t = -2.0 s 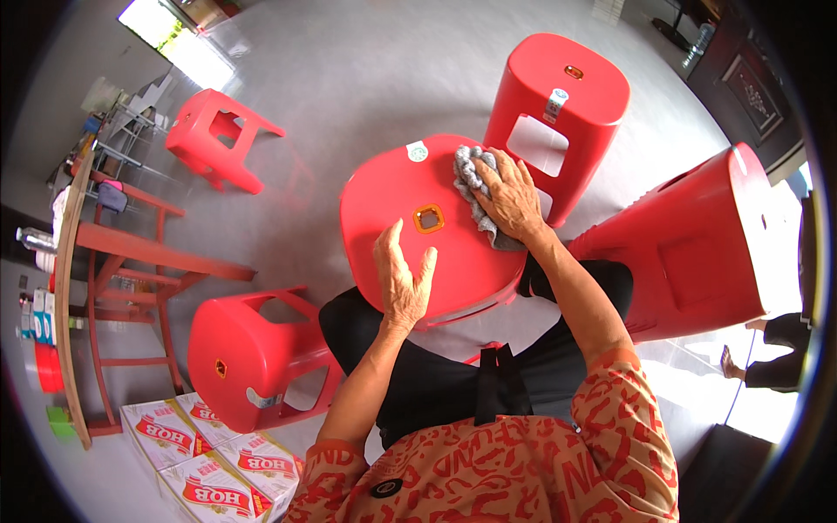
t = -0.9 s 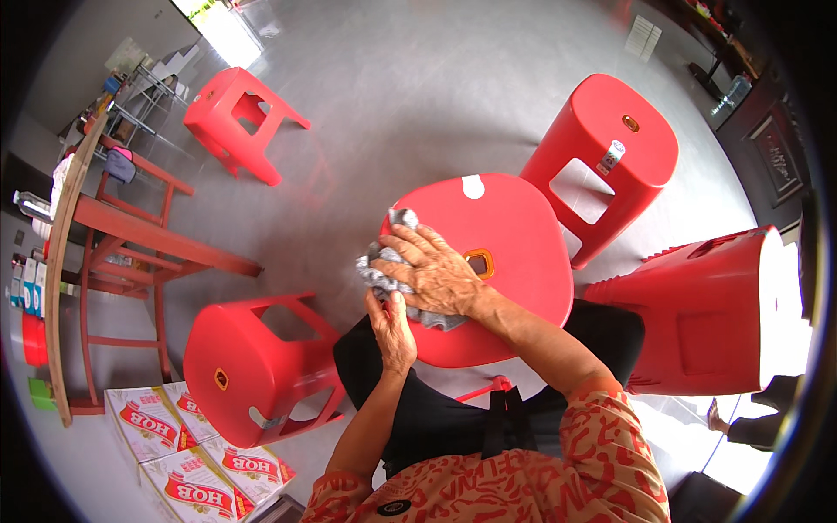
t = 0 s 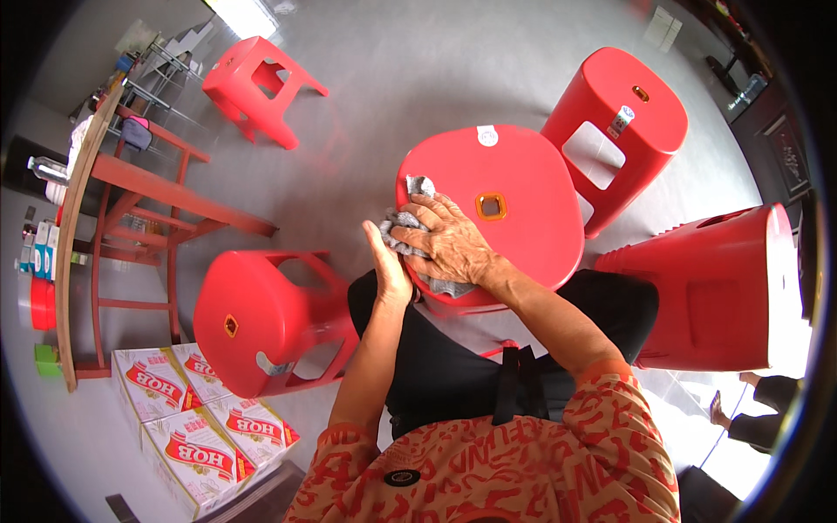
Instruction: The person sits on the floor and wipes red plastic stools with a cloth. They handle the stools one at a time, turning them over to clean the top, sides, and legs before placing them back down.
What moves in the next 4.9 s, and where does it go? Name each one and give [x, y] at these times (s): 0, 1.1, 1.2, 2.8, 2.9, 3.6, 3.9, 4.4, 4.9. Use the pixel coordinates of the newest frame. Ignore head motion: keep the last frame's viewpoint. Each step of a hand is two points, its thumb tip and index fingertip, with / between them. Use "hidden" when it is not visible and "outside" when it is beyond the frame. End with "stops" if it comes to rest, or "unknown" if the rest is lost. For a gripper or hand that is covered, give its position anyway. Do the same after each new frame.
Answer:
grey cleaning cloth: [416, 235] [425, 175] [426, 181] [525, 228] [528, 222] [565, 229] [552, 232] [483, 163] [407, 196]
left hand: [361, 222]/[401, 206] [395, 222]/[397, 215] [394, 222]/[396, 215] [415, 222]/[396, 210] [415, 223]/[397, 211] [415, 219]/[398, 209] [417, 221]/[398, 209] [426, 229]/[404, 213] [370, 230]/[402, 213]
right hand: [414, 255]/[396, 231] [419, 186]/[412, 164] [422, 196]/[415, 172] [520, 238]/[521, 205] [523, 227]/[526, 194] [563, 219]/[583, 196] [547, 237]/[561, 200] [477, 164]/[478, 131] [406, 215]/[389, 197]

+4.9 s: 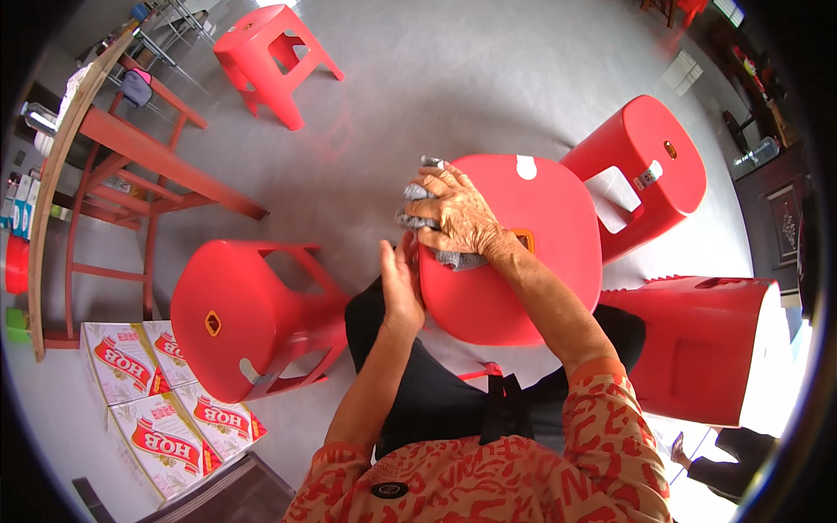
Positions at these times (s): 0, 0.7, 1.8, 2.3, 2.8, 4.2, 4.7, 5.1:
red plastic stool: [509, 251] [506, 249] [491, 242] [512, 251] [525, 254] [492, 280] [513, 291] [508, 286]
grey cleaning cloth: [429, 212] [465, 300] [557, 292] [563, 284] [536, 296] [573, 322] [581, 302] [554, 285]
left hand: [383, 242]/[417, 226] [432, 237]/[416, 222] [415, 233]/[395, 220] [516, 268]/[516, 234] [519, 277]/[524, 238] [444, 367]/[443, 357] [475, 281]/[439, 304] [469, 305]/[437, 322]
right hand: [425, 233]/[409, 210] [470, 325]/[460, 293] [548, 300]/[566, 272] [570, 289]/[581, 274] [550, 291]/[549, 284] [556, 289]/[547, 299] [602, 290]/[593, 291] [559, 293]/[558, 276]

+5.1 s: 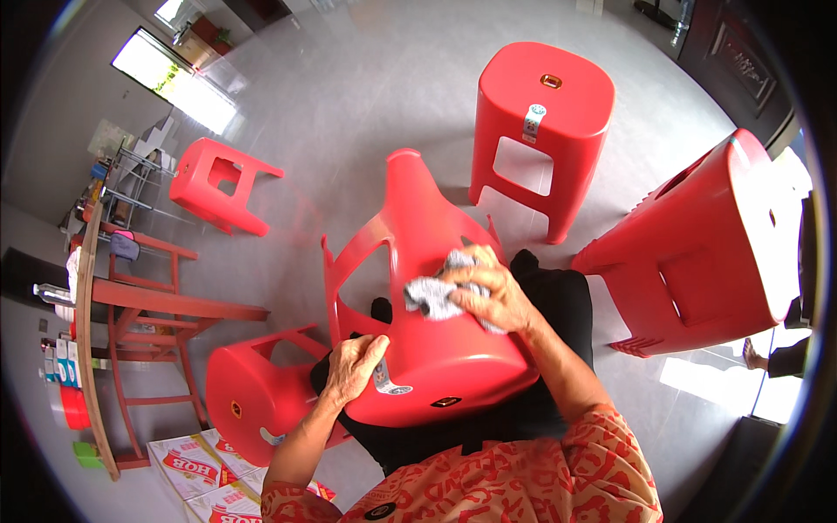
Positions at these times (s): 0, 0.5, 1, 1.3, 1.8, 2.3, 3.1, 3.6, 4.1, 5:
red plastic stool: [424, 307] [418, 300] [414, 299] [413, 291] [419, 295] [423, 296] [419, 289] [409, 297] [399, 290] [418, 299]
grey cleaning cloth: [445, 293] [443, 205] [427, 280] [412, 218] [416, 245] [409, 222] [483, 235] [428, 261] [398, 206] [421, 299]
left hand: [385, 338]/[374, 359] [392, 339]/[377, 362] [422, 335]/[402, 353] [424, 340]/[399, 358] [412, 324]/[399, 343] [385, 334]/[371, 353] [393, 328]/[374, 349] [405, 321]/[393, 339] [419, 324]/[402, 339] [348, 310]/[350, 302]
right hand: [453, 298]/[445, 283] [441, 198]/[434, 192] [433, 291]/[424, 277] [412, 222]/[407, 213] [425, 264]/[412, 256] [415, 228]/[409, 216] [487, 227]/[486, 232] [446, 275]/[429, 262] [407, 214]/[399, 200] [443, 315]/[426, 303]

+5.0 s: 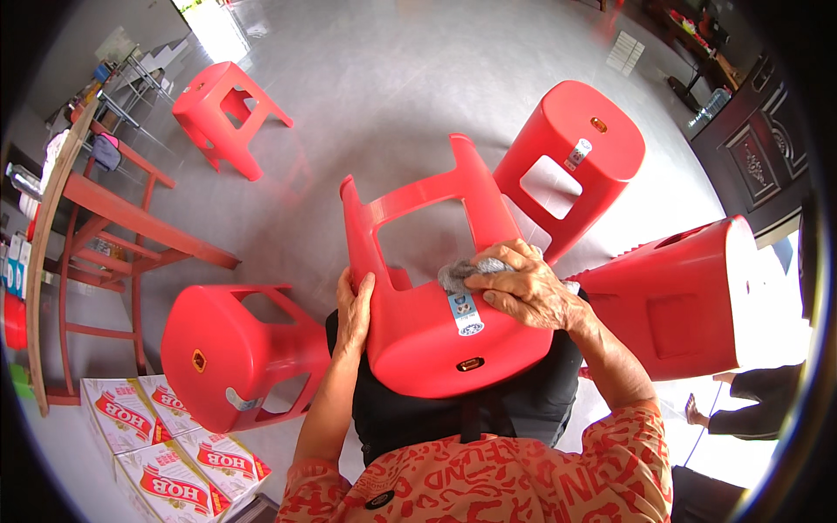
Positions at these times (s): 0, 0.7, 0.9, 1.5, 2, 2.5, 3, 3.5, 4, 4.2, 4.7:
red plastic stool: [442, 277] [451, 278] [451, 273] [449, 270] [451, 263] [439, 263] [430, 261] [439, 259] [449, 264] stops
grey cleaning cloth: [471, 273] [486, 273] [488, 260] [492, 255] [513, 247] [465, 192] [401, 213] [413, 247] [408, 255] [422, 296] [436, 210]
left hand: [370, 271]/[365, 265] [374, 264]/[361, 256] [362, 280]/[371, 278] [369, 293]/[398, 306] [377, 300]/[401, 324] [390, 305]/[409, 328] [399, 295]/[422, 312] [406, 304]/[422, 321] [397, 300]/[414, 326] [400, 302]/[419, 324] [411, 314]/[419, 333]
right hand: [490, 293]/[475, 279] [409, 284]/[421, 269] [419, 270]/[431, 257] [492, 263]/[497, 254] [515, 260]/[513, 247] [462, 195]/[469, 183] [403, 213]/[398, 189] [396, 245]/[387, 227] [403, 258]/[393, 248] [418, 304]/[408, 292] [433, 199]/[428, 187]

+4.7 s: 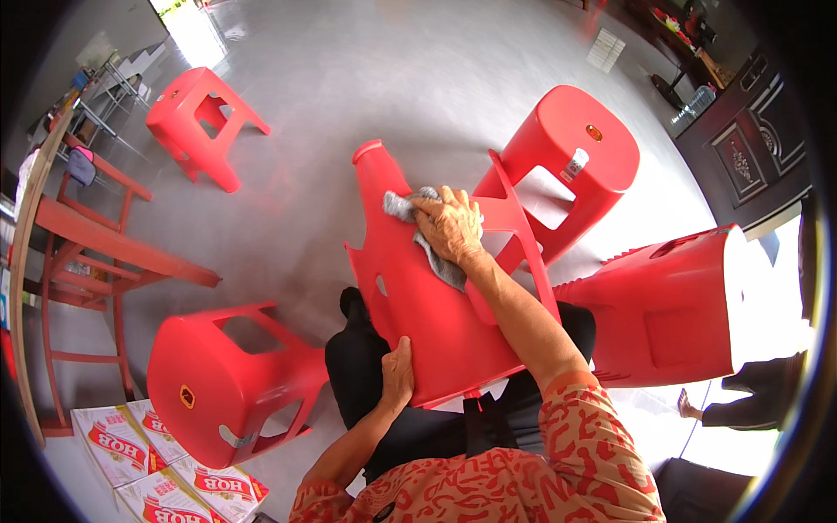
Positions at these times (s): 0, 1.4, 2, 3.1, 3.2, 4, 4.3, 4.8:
grey cleaning cloth: [426, 229] [388, 231] [401, 249] [443, 341] [442, 339] [421, 318] [434, 368] [401, 242]
left hand: [404, 341]/[413, 358] [418, 341]/[434, 361] [402, 333]/[428, 348] [389, 329]/[422, 328] [390, 329]/[422, 327] [372, 331]/[406, 314] [395, 330]/[422, 335] [401, 329]/[419, 348]
right hand: [422, 217]/[416, 203] [391, 245]/[381, 242] [377, 274]/[386, 268] [460, 379]/[438, 349] [457, 375]/[436, 345] [410, 355]/[405, 345] [441, 390]/[429, 374] [408, 263]/[399, 241]

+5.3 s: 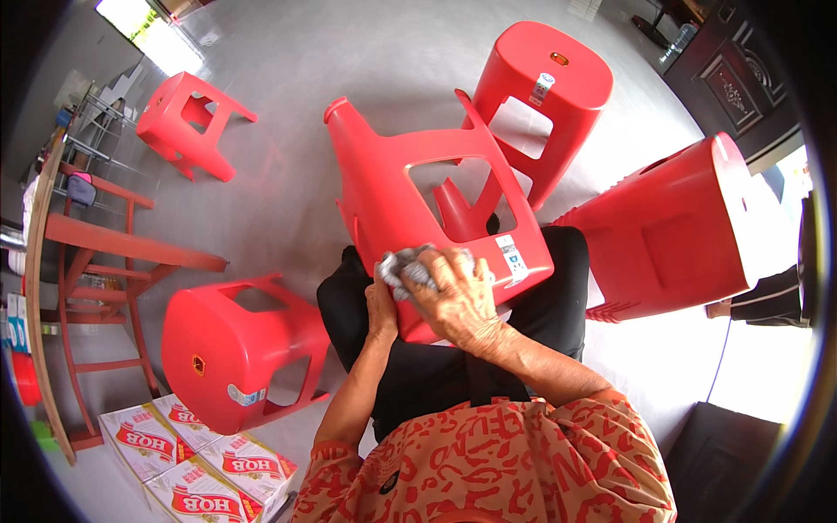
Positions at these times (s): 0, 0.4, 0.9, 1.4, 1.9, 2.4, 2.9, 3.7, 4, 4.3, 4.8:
red plastic stool: [435, 220] [433, 224] [421, 216] [417, 221] [414, 224] [419, 220] [419, 222] [425, 222] [419, 220] stops
grey cleaning cloth: [413, 269] [520, 213] [396, 264] [362, 168] [351, 121] [370, 198] [362, 154] [487, 147] [441, 154] [383, 198] [357, 141]
left hand: [382, 266]/[398, 262] [374, 254]/[383, 252] [377, 239]/[397, 246] [407, 259]/[412, 274] [414, 261]/[413, 279] [409, 259]/[412, 277] [401, 259]/[410, 263] [393, 261]/[402, 273] [394, 257]/[403, 267] [398, 257]/[407, 257] [407, 257]/[410, 276]
right hand: [421, 297]/[412, 273] [515, 231]/[523, 210] [415, 286]/[394, 263] [368, 183]/[352, 169] [353, 139]/[340, 126] [373, 225]/[361, 216] [358, 176]/[345, 161] [480, 157]/[493, 145] [430, 182]/[433, 156] [386, 227]/[370, 208] [354, 170]/[350, 167]

